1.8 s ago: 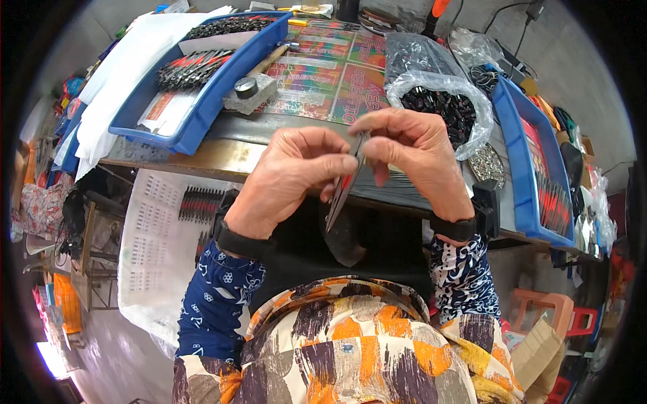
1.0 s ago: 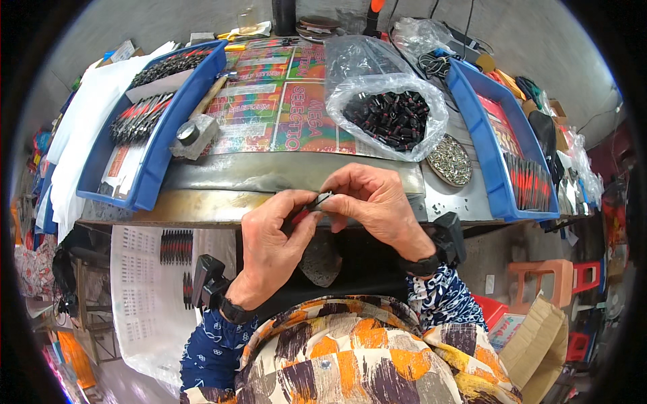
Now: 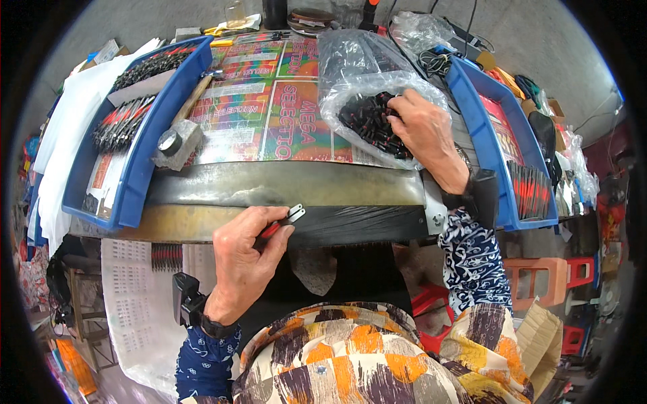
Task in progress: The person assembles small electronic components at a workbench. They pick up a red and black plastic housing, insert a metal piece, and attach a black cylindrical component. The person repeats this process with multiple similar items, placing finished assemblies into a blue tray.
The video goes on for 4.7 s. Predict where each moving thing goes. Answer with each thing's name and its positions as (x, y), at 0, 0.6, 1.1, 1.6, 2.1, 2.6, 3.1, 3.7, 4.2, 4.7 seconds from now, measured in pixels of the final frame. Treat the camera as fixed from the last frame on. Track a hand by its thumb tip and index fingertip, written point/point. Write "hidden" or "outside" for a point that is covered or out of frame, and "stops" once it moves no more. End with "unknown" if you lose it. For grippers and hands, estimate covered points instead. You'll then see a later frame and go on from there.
red and black compass legs with metal ends: (279, 223) (303, 266) (313, 274) (319, 281) (328, 277) (329, 284) (319, 299) (318, 306) (318, 306) (318, 296)
black cylindrical cap with red ring: hidden (369, 239) (364, 251) (358, 259) (348, 268) (340, 278) (338, 290) (334, 299) (334, 299) (340, 288)
left hand: (286, 230)/(283, 213) (312, 271)/(310, 253) (318, 280)/(319, 262) (320, 287)/(323, 270) (318, 286)/(323, 269) (324, 291)/(329, 277) (322, 300)/(324, 287) (321, 309)/(320, 298) (320, 308)/(322, 297) (322, 296)/(325, 284)
right hand: (393, 118)/(395, 110) (360, 252)/(354, 230) (359, 260)/(354, 244) (352, 263)/(350, 251) (350, 260)/(344, 255) (341, 270)/(339, 271) (342, 294)/(338, 281) (338, 304)/(335, 292) (336, 303)/(334, 294) (342, 297)/(340, 277)

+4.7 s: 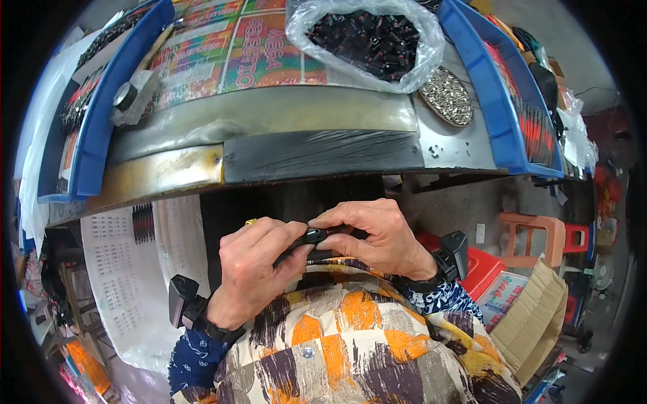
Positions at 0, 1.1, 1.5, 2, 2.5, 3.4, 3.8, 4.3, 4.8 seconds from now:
red and black compass legs with metal ends: (293, 246) (268, 216) (269, 221) (289, 229) (299, 236) hidden hidden hidden hidden
black cylindrical cap with red ring: (318, 234) (302, 196) (302, 202) (322, 211) (321, 223) (317, 223) (323, 223) (326, 210) (329, 197)
left hand: (299, 246)/(300, 230) (282, 211)/(282, 193) (284, 216)/(283, 201) (302, 229)/(299, 211) (306, 241)/(303, 220) (302, 236)/(305, 217) (301, 234)/(309, 215) (313, 229)/(317, 211) (305, 214)/(308, 196)
right hand: (322, 246)/(317, 221) (440, 121)/(442, 113) (439, 121)/(442, 115) (396, 165)/(401, 158) (333, 218)/(336, 206) (327, 224)/(331, 214) (325, 217)/(326, 216) (326, 208)/(329, 212) (428, 134)/(430, 127)

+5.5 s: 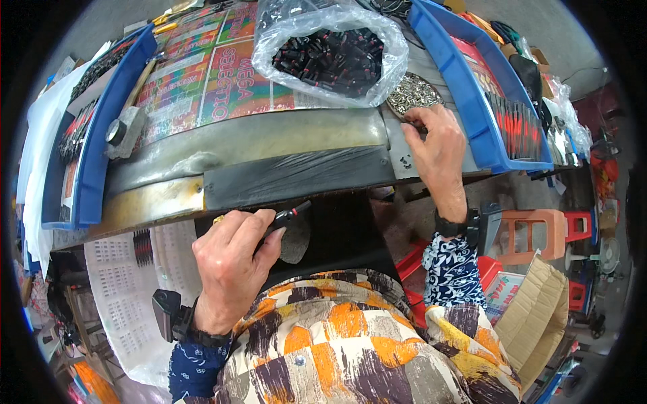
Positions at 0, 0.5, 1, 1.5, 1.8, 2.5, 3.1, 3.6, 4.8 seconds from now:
red and black compass legs with metal ends: (268, 228) (267, 243) (271, 245) (278, 243) hidden hidden hidden hidden (267, 241)
black cylindrical cap with red ring: (289, 214) (294, 222) (291, 231) (291, 232) (289, 229) (290, 232) (289, 230) hidden (287, 228)
left hand: (273, 233)/(268, 219) (279, 242)/(272, 223) (281, 249)/(274, 231) (284, 248)/(275, 235) (281, 244)/(275, 232) (274, 244)/(274, 228) (277, 239)/(273, 232) (269, 238)/(271, 222) (278, 240)/(273, 225)
right hand: (407, 126)/(412, 117) (362, 178)/(363, 169) (302, 231)/(306, 220) (301, 230)/(304, 219) (302, 232)/(301, 223) (292, 221)/(286, 223) (292, 216)/(290, 223) stops

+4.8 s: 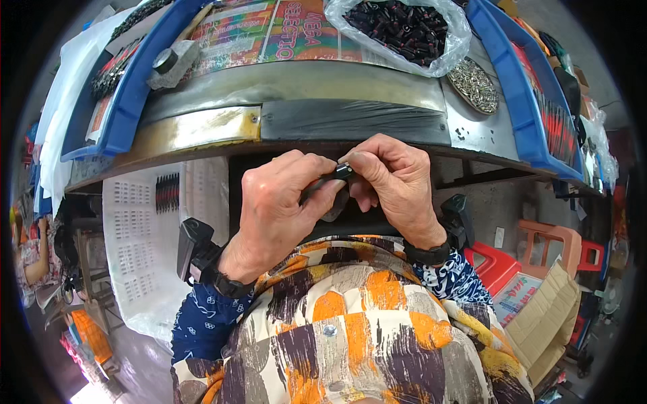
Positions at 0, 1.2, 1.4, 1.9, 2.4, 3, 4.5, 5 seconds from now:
red and black compass legs with metal ends: (318, 183) (321, 187) (320, 187) hidden hidden (327, 186) outside outside
black cylindrical cap with red ring: (344, 171) (343, 174) (344, 173) (338, 173) (341, 172) (342, 172) outside outside
left hand: (330, 184)/(329, 166) (332, 190)/(330, 175) (330, 189)/(328, 174) (323, 184)/(328, 169) (332, 185)/(331, 173) (332, 186)/(328, 175) outside outside
right hand: (352, 156)/(345, 166) (355, 165)/(346, 170) (351, 161)/(345, 168) (347, 164)/(344, 169) (347, 161)/(345, 164) (347, 158)/(345, 166) (443, 129)/(436, 126) (450, 139)/(443, 128)

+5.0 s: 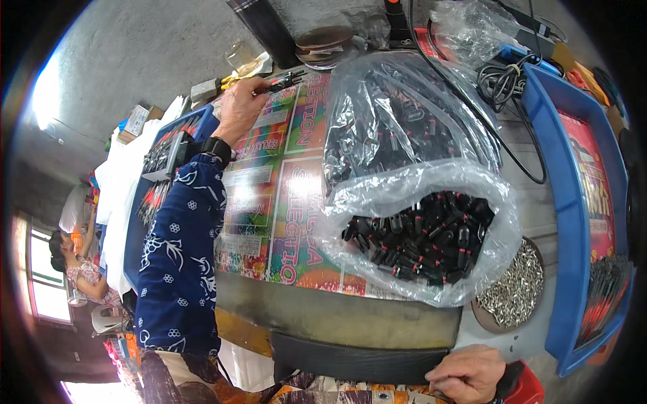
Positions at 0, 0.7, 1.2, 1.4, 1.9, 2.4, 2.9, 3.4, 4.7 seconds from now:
red and black pointed compass leg: hidden hidden hidden hidden hidden hidden hidden (604, 276) (588, 344)
left hand: (265, 96)/(266, 86) (275, 93)/(278, 83) (256, 99)/(257, 90) (195, 120)/(196, 110) (168, 182)/(171, 176) (179, 174)/(170, 173) (153, 175)/(153, 166) (143, 219)/(138, 203) (241, 366)/(234, 359)
right hand: (430, 384)/(427, 375) (437, 391)/(435, 383) (445, 373)/(436, 374) (453, 360)/(453, 349) (464, 337)/(463, 332) (471, 351)/(475, 343) unknown

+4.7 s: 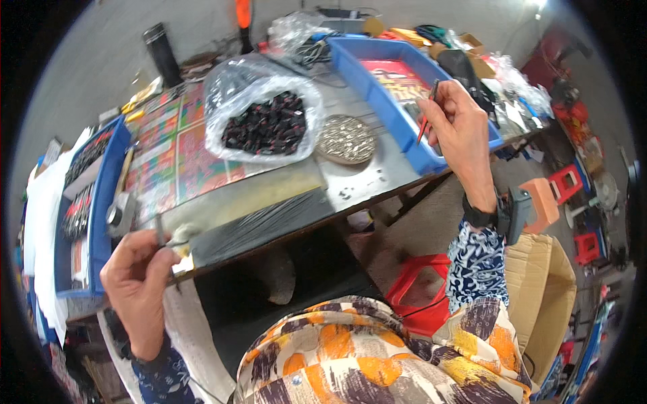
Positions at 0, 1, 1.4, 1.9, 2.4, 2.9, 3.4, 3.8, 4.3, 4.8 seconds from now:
red and black compass leg with clamp: (174, 242) (242, 263) (242, 261) (239, 254) (195, 232) (177, 214) (168, 205) (164, 205) (136, 210) (141, 210)
red and black pointed compass leg: (427, 115) (253, 259) (250, 260) (247, 256) (206, 225) (185, 208) (175, 199) (173, 198) (145, 202) (152, 200)
left hand: (167, 249)/(160, 236) (238, 263)/(242, 252) (241, 264)/(244, 253) (237, 257)/(242, 250) (185, 218)/(192, 210) (159, 191)/(167, 181) (152, 185)/(162, 178) (152, 187)/(155, 179) (125, 197)/(130, 188) (128, 192)/(135, 186)
right hand: (422, 101)/(432, 104) (248, 281)/(236, 239) (245, 282)/(233, 239) (240, 278)/(227, 234) (199, 237)/(181, 193) (170, 211)/(157, 170) (163, 202)/(150, 169) (165, 207)/(146, 160) (143, 213)/(116, 168) (147, 209)/(126, 167)

